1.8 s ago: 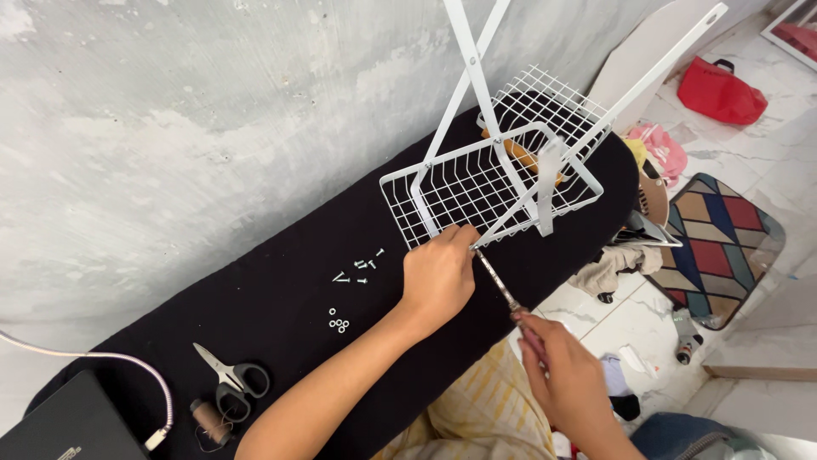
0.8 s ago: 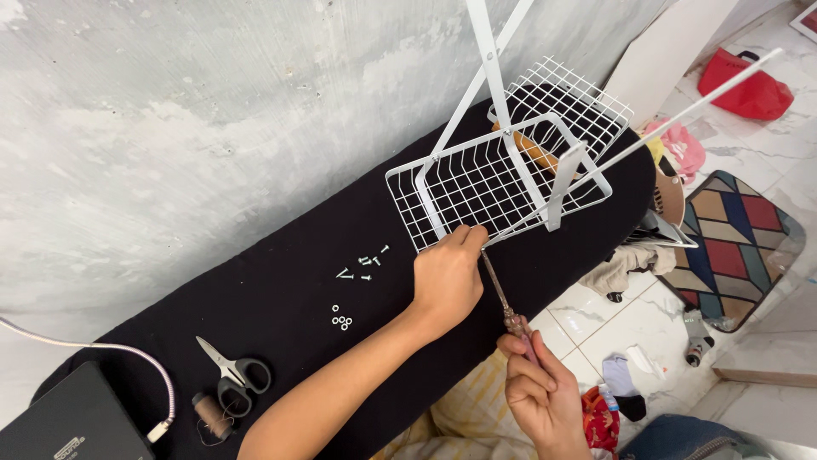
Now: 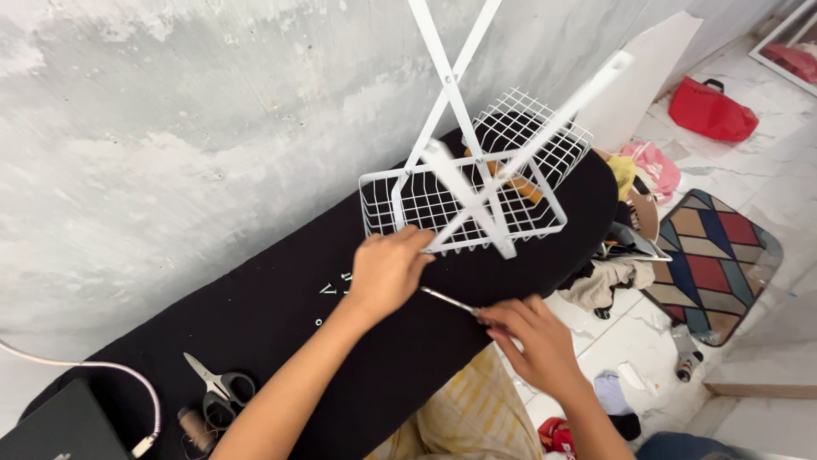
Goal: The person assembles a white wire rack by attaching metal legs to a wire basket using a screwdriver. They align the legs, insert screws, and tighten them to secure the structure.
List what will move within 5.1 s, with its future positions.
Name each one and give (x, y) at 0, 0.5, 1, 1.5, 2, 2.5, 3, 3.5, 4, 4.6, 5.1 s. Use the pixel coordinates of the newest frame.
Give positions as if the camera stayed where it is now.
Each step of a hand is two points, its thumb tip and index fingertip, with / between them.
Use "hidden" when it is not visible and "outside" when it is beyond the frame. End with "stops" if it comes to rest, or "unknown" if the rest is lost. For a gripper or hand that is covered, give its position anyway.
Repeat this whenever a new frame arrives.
red-handled screwdriver: (475, 312) (487, 289) stops
left hand: (431, 258)/(432, 243) (464, 239)/(466, 226) (462, 217)/(457, 226) (460, 216)/(450, 240) (457, 217)/(451, 241) (497, 190)/(490, 184) (526, 152)/(507, 162) (535, 158)/(515, 163) (532, 157)/(514, 161) (535, 156)/(518, 160) (537, 161)/(521, 164)
right hand: (490, 330)/(482, 311) (478, 252)/(501, 231) (523, 229)/(511, 237) (507, 217)/(496, 227) (505, 217)/(494, 225) (504, 216)/(492, 224) (536, 171)/(524, 166) (459, 17)/(462, 24) (475, 3)/outside outside (499, 47)/outside

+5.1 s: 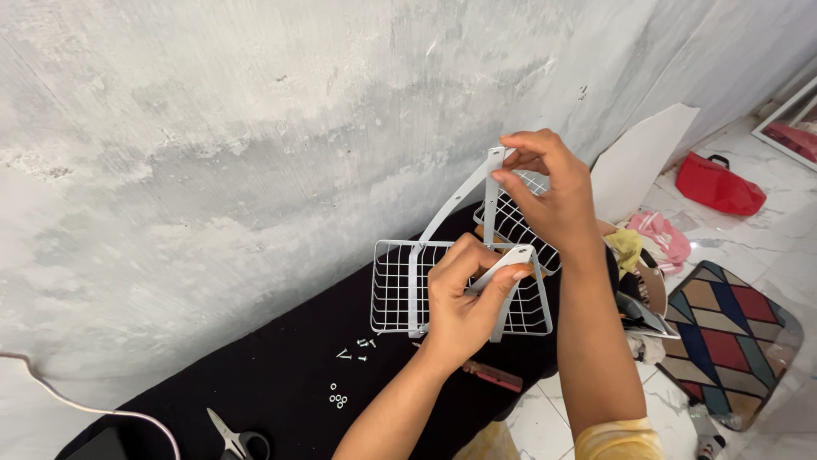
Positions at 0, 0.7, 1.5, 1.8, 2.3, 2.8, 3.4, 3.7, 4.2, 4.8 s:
left hand: (524, 270)/(512, 269) (522, 267)/(511, 267) (537, 287)/(518, 292) (541, 294)/(517, 300) (536, 290)/(517, 295) (522, 267)/(497, 277) (513, 260)/(499, 267) (513, 261)/(502, 266) (513, 263)/(514, 259) (515, 263)/(510, 264)
right hand: (494, 171)/(507, 139) (498, 154)/(501, 135) (515, 183)/(523, 174) (527, 168)/(538, 161) (506, 105)/(511, 98) stops

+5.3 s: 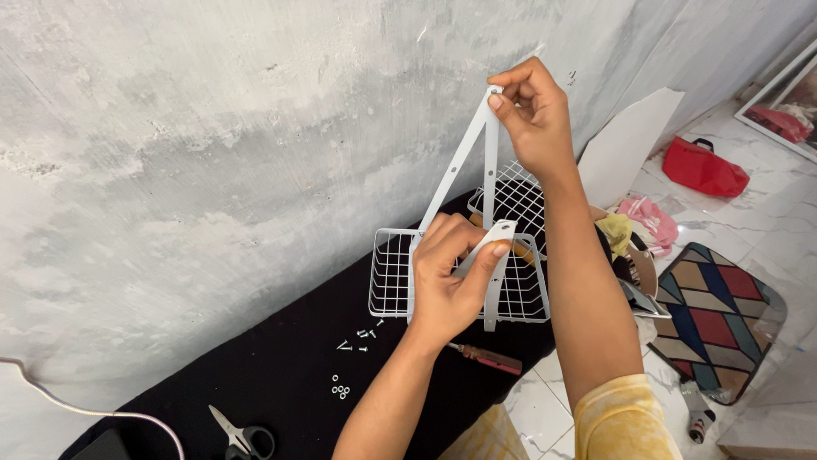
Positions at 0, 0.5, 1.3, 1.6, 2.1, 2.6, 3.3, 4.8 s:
small silver screw: hidden hidden hidden hidden hidden hidden (524, 332) (496, 325)
left hand: (509, 242)/(500, 247) (508, 239)/(495, 239) (452, 234)/(447, 208) (504, 374)/(505, 353) (462, 386)/(470, 341) (350, 309)/(350, 290) (456, 336)/(470, 305) (485, 317)/(482, 317)
right hand: (490, 95)/(496, 88) (494, 110)/(512, 60) (553, 255)/(533, 233) (513, 339)/(499, 331) (440, 420)/(435, 406) (361, 350)/(362, 340) (528, 339)/(530, 333) (515, 336)/(511, 335)

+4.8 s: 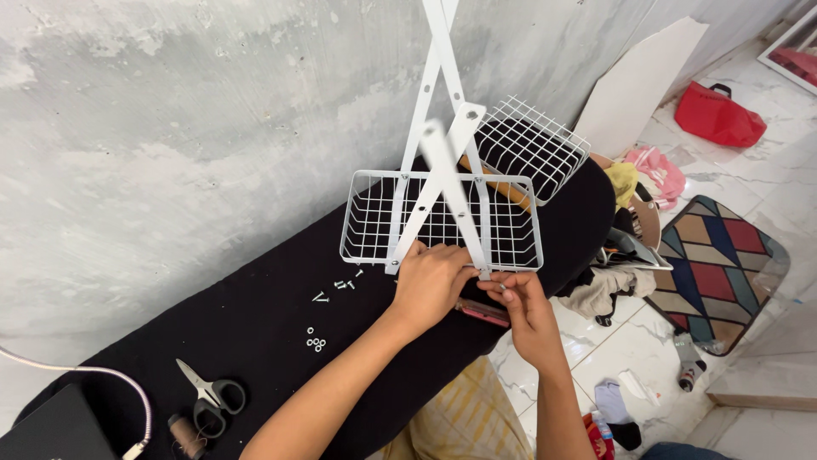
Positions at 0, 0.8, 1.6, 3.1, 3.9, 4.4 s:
left hand: (474, 268)/(471, 268) (476, 265)/(471, 270) (473, 268)/(465, 275) (470, 271)/(462, 273) (475, 268)/(465, 268) (438, 317)/(430, 255)
right hand: (506, 288)/(502, 287) (488, 284)/(496, 281) (479, 271)/(498, 269) (480, 277)/(489, 272) (466, 329)/(468, 324) (443, 346)/(444, 338)

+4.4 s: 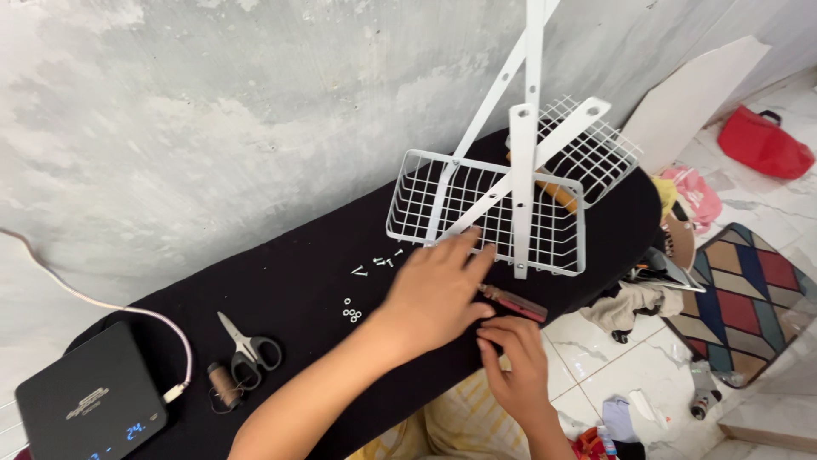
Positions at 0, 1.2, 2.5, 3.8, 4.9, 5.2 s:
left hand: (486, 309)/(488, 246) (505, 324)/(488, 301) (529, 273)/(519, 269) (530, 273)/(519, 269) (525, 275)/(519, 249) (503, 207)/(496, 186)
right hand: (479, 339)/(483, 331) (498, 328)/(498, 313) (528, 265)/(526, 263) (530, 246)/(522, 251) (522, 238)/(522, 221) (536, 228)/(530, 223)

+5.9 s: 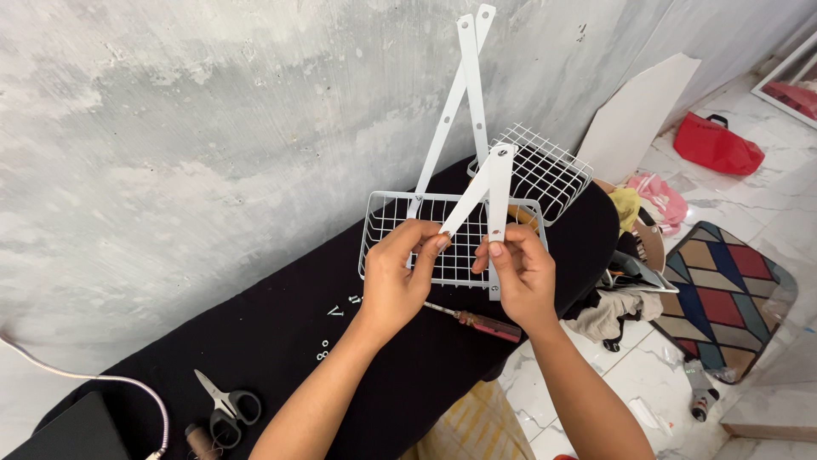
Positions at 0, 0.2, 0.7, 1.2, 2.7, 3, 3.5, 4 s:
left hand: (443, 237)/(442, 232) (440, 237)/(441, 234) (442, 237)/(442, 234) (441, 241)/(441, 235) (497, 277)/(488, 246) (495, 286)/(487, 272) (497, 279)/(491, 277) (489, 280)/(489, 267)

